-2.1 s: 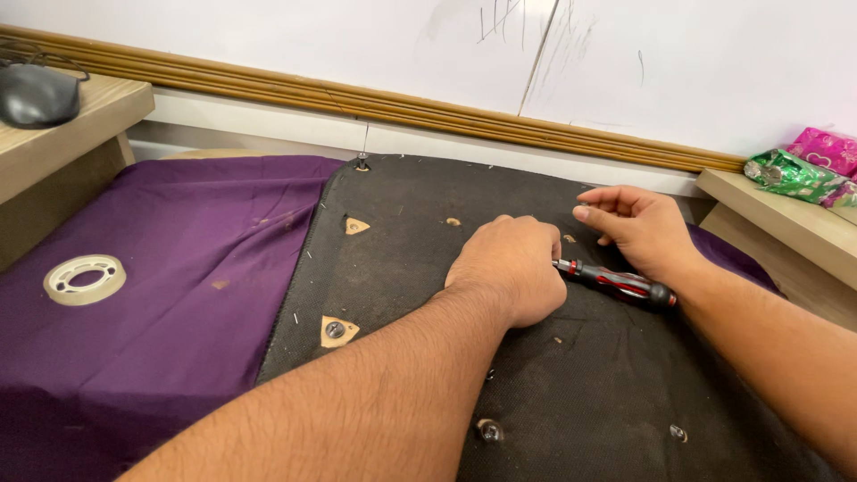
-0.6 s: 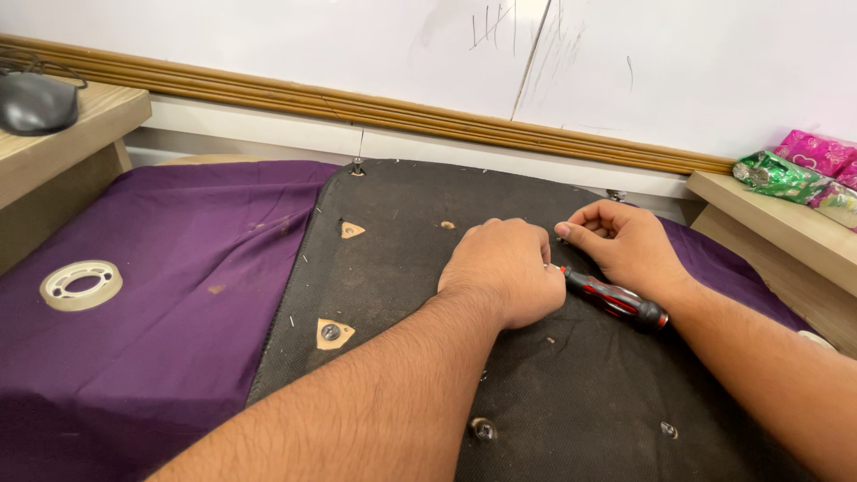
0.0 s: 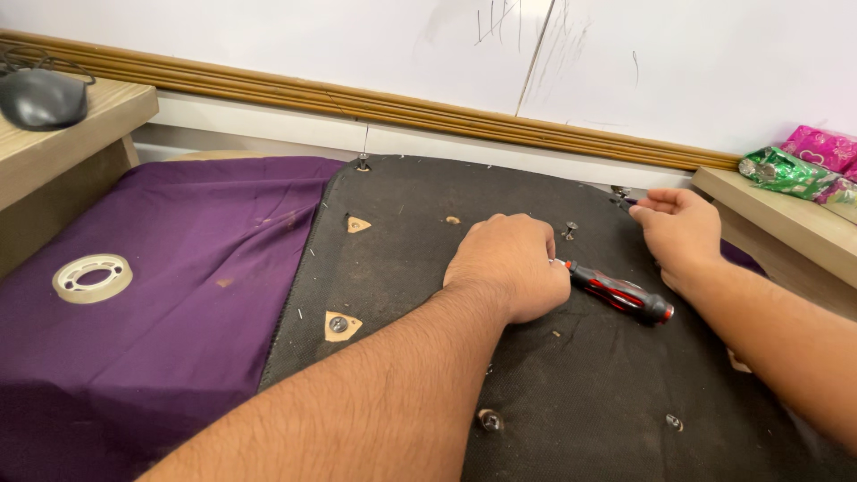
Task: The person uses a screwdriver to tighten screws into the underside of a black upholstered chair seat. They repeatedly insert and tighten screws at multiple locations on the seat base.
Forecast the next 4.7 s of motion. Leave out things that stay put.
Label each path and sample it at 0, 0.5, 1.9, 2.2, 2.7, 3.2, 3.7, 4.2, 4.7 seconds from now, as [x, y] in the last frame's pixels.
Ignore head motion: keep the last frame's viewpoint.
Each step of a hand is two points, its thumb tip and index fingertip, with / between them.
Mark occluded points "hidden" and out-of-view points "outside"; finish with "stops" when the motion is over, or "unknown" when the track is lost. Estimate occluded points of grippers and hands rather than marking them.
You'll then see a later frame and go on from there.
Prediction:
red and black screwdriver: [591, 278] [590, 280] [591, 282] [593, 248] [552, 189] [589, 163] [697, 125] stops
left hand: [546, 269]/[543, 261] [549, 269]/[544, 266] [585, 293]/[566, 275] [587, 263]/[557, 243] [556, 206]/[522, 202] [535, 223]/[529, 226] [553, 234]/[514, 228] [548, 240]/[513, 222] [546, 242]/[513, 223]
right hand: [635, 210]/[650, 194] [621, 202]/[629, 184] [648, 194]/[653, 184] [686, 172]/[678, 159] [573, 188]/[555, 191] [567, 181]/[565, 170] [673, 137]/[680, 122] [690, 139]/[698, 118] [686, 136]/[693, 118]

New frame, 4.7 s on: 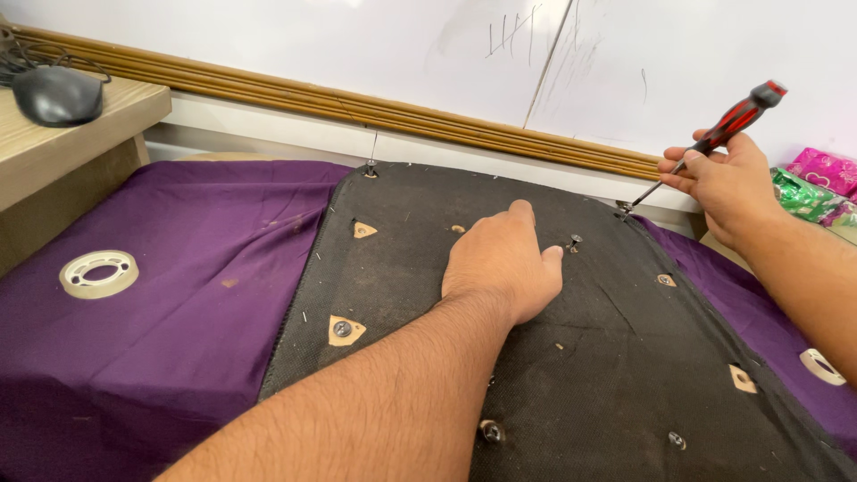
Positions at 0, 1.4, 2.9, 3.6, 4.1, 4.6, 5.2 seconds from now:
red and black screwdriver: [707, 143] [682, 145] [675, 144] [668, 143] [678, 144] stops
left hand: [551, 253]/[518, 234] [555, 232]/[522, 233] [555, 240]/[522, 237] stops
right hand: [691, 154]/[698, 136] [631, 192]/[627, 191] [647, 181]/[636, 186] [642, 180]/[640, 184] [649, 176]/[641, 175] [643, 180]/[637, 185] [641, 181]/[630, 193]

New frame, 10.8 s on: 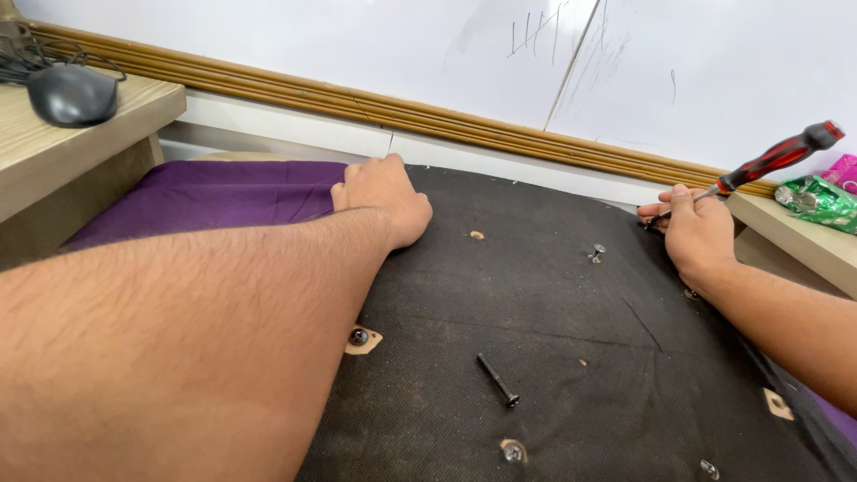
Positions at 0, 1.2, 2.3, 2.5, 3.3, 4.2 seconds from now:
left hand: [417, 200]/[394, 185] [409, 195]/[390, 162] [395, 169]/[393, 176] [393, 169]/[391, 169] [392, 167]/[389, 165] [468, 229]/[410, 202]

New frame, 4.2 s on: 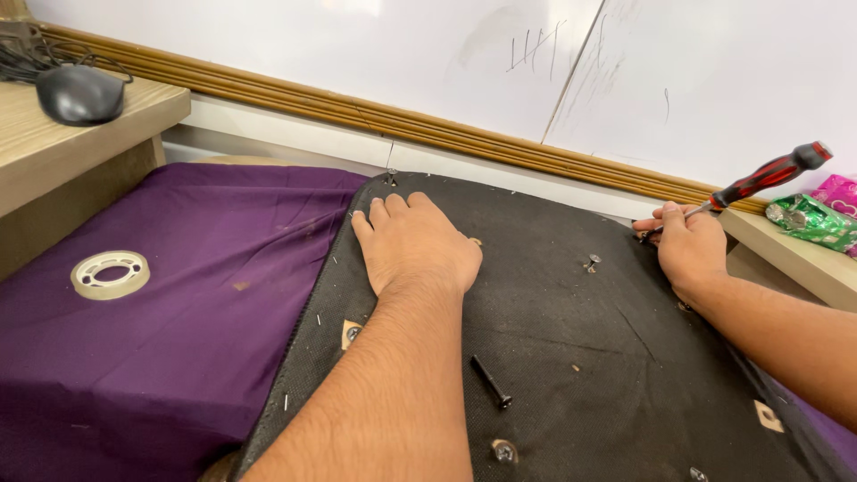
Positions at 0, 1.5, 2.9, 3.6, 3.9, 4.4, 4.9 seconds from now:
red and black screwdriver: [726, 197] [731, 206] [720, 201] [712, 187] [709, 187] [704, 180] [680, 191]
left hand: [469, 243]/[411, 214] [469, 255]/[438, 233] [503, 273]/[471, 247] [504, 275]/[478, 259] [503, 273]/[479, 263] [505, 274]/[482, 263] [508, 275]/[488, 257]
right hand: [671, 204]/[656, 216] [673, 209]/[658, 219] [652, 222]/[647, 225] [653, 221]/[649, 232] [653, 216]/[644, 227] [660, 213]/[653, 222] [651, 228]/[637, 237]

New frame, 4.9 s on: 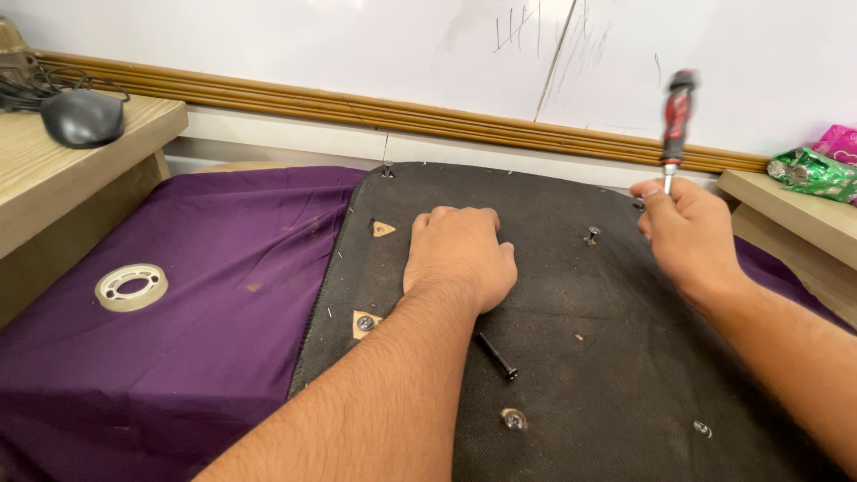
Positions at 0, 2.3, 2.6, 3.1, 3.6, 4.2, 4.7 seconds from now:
red and black screwdriver: [672, 151] [575, 232] [575, 232] [575, 232] [580, 227] [653, 180] [726, 177]

